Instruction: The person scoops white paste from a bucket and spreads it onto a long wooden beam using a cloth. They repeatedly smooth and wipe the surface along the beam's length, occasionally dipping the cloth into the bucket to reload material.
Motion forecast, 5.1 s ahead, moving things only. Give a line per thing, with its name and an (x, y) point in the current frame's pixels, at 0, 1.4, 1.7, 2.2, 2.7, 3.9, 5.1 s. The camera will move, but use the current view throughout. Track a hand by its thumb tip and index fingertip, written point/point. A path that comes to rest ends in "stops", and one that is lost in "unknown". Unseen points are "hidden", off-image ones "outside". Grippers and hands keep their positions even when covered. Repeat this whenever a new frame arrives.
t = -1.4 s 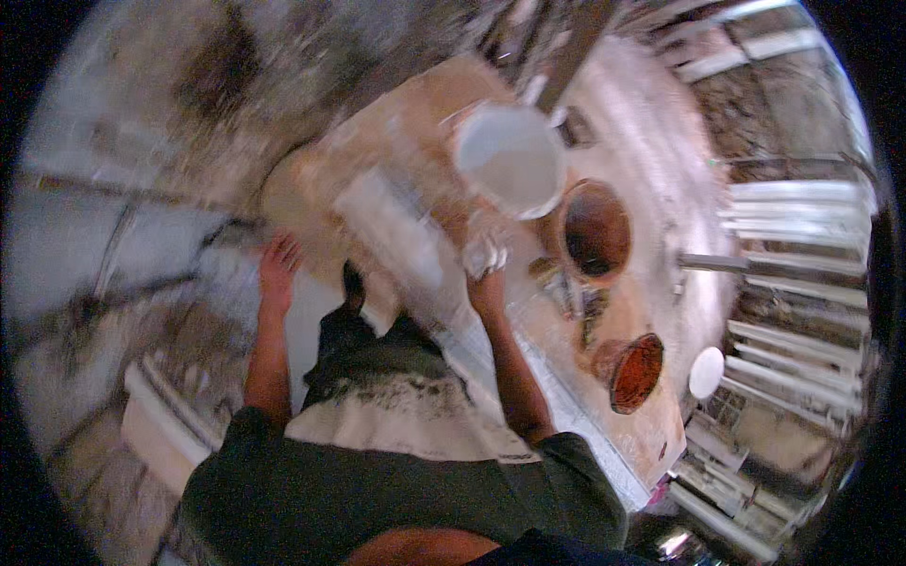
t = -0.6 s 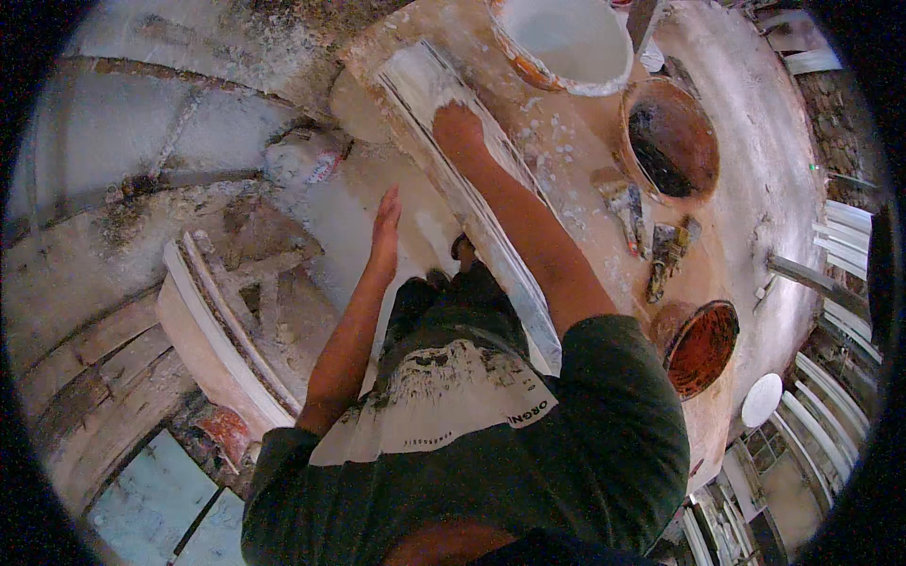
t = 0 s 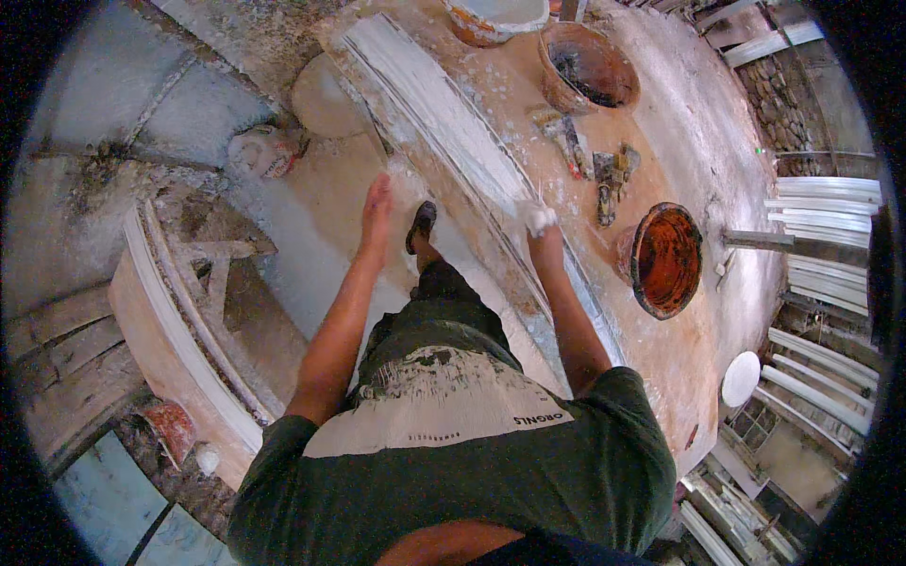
left hand: (384, 185)/(386, 175) (310, 67)/(320, 69) (328, 34)/(332, 35) (395, 33)/(366, 29) (480, 138)/(438, 118) (637, 422)/(620, 412) (659, 496)/(654, 489)
right hand: (527, 220)/(532, 214) (385, 34)/(396, 32) (363, 8)/(376, 7) (395, 76)/(397, 71) (463, 164)/(468, 158) (616, 415)/(620, 409) (649, 493)/(651, 487)

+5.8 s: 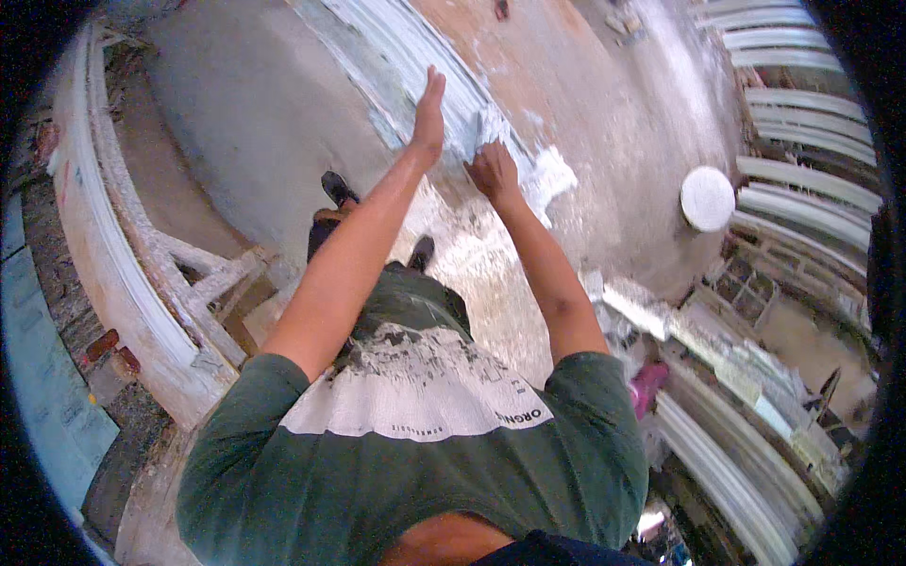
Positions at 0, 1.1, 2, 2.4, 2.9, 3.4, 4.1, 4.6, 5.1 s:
left hand: (438, 73)/(443, 70) outside unknown
right hand: (467, 162)/(481, 160) (349, 13)/(360, 5) outside outside unknown

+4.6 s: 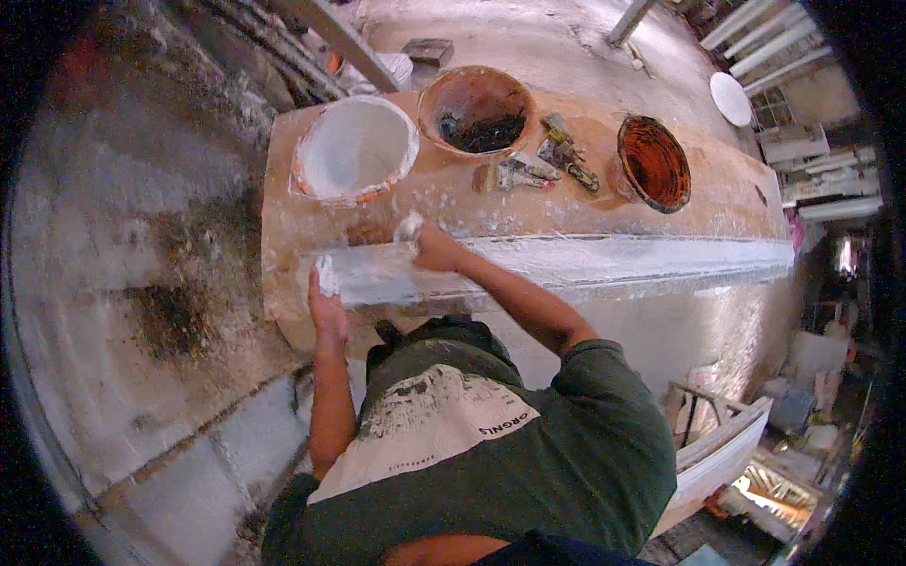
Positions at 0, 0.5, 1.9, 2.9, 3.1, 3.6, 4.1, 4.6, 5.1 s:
thin dark string loop: hidden hidden (465, 66) (289, 236) (284, 252) (292, 278) (294, 277) (300, 266) (294, 277)
left hand: (313, 273)/(322, 259) (310, 303)/(314, 289) (310, 299)/(312, 283) (282, 269)/(284, 263) (270, 276)/(272, 267) (278, 292)/(277, 288) (283, 290)/(283, 287) (286, 266)/(283, 263) (276, 285)/(276, 282)
right hand: (410, 251)/(406, 233) (471, 110)/(481, 102) (480, 75)/(485, 71) (301, 219)/(306, 210) (304, 238)/(305, 228) (313, 279)/(315, 255) (312, 281)/(316, 268) (358, 251)/(373, 247) (385, 273)/(399, 263)

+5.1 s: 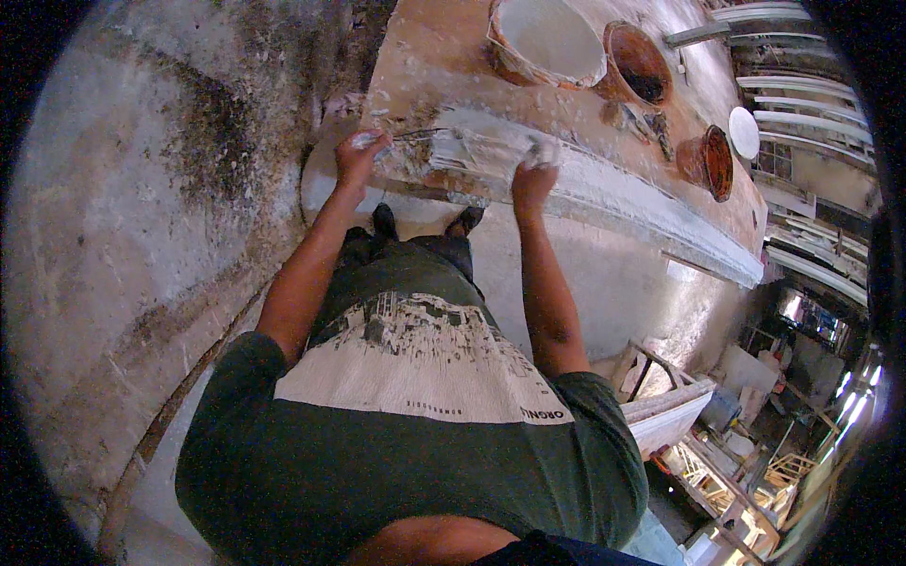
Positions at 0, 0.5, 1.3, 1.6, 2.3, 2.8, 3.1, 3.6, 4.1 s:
left hand: (387, 138)/(381, 135) (380, 139)/(376, 137) (384, 140)/(375, 129) (435, 159)/(440, 142) (468, 157)/(491, 131) (522, 175)/(552, 155) (617, 209)/(631, 191) (526, 191)/(552, 176) (457, 159)/(488, 134)
right hand: (514, 162)/(528, 157) (448, 160)/(461, 158) (501, 137)/(511, 135) (432, 124)/(438, 126) (500, 143)/(504, 146) (573, 169)/(573, 171) (630, 199)/(629, 205) (586, 181)/(588, 188) (557, 192)/(559, 196)

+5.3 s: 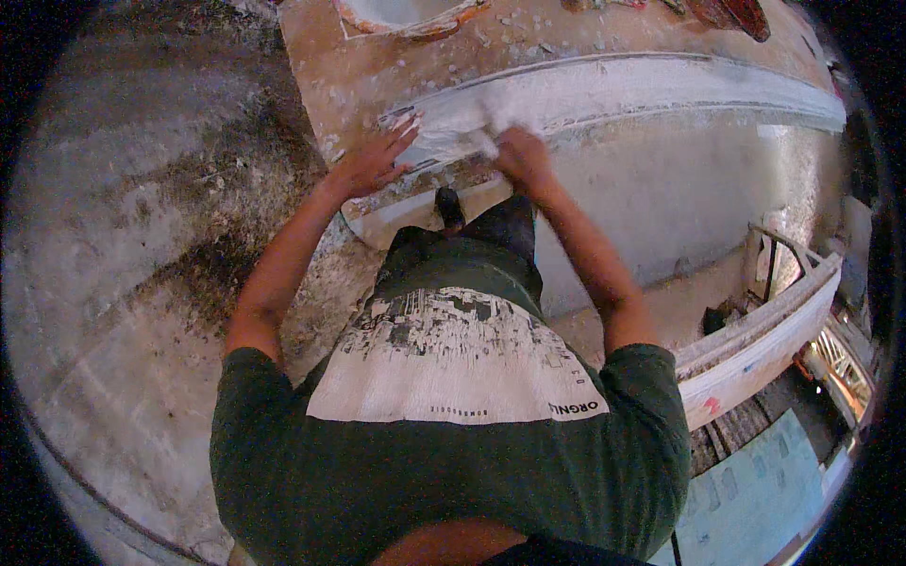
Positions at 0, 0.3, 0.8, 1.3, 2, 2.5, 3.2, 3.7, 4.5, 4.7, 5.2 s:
left hand: (408, 162)/(417, 125) (472, 94)/(489, 69) (452, 131)/(473, 112) (491, 132)/(512, 116) (549, 102)/(558, 91) (611, 102)/(623, 77) (440, 118)/(459, 78) (654, 79)/(663, 47) (624, 99)/(634, 71) (551, 110)/(569, 88) (738, 95)/(749, 90)
right hand: (501, 147)/(507, 142) (508, 140)/(510, 120) (557, 112)/(563, 115) (529, 124)/(534, 122) (568, 103)/(571, 102) (641, 84)/(649, 86) (626, 83)/(637, 81) (720, 57)/(720, 66) (666, 79)/(679, 71) (613, 106)/(625, 100) (750, 85)/(746, 88)

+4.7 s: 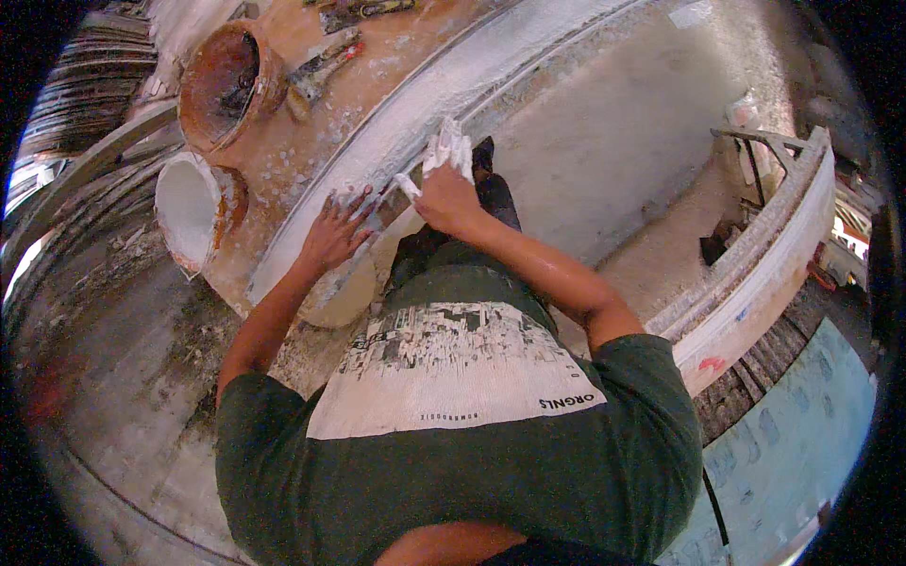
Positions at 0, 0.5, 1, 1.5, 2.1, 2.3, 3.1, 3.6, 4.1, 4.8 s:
left hand: (369, 229)/(375, 199) (539, 70)/(554, 50) (566, 45)/(566, 31) (629, 21)/(620, 9) (516, 89)/(513, 69) (514, 93)/(511, 74) outside (537, 66)/(518, 57) (573, 45)/(565, 37) (644, 1)/outside
right hand: (412, 192)/(434, 166) (579, 27)/(581, 31) (585, 19)/(596, 20) outside (615, 8)/(621, 12) (565, 33)/(582, 21) outside (569, 49)/(571, 35) (601, 22)/(602, 18) (647, 1)/outside

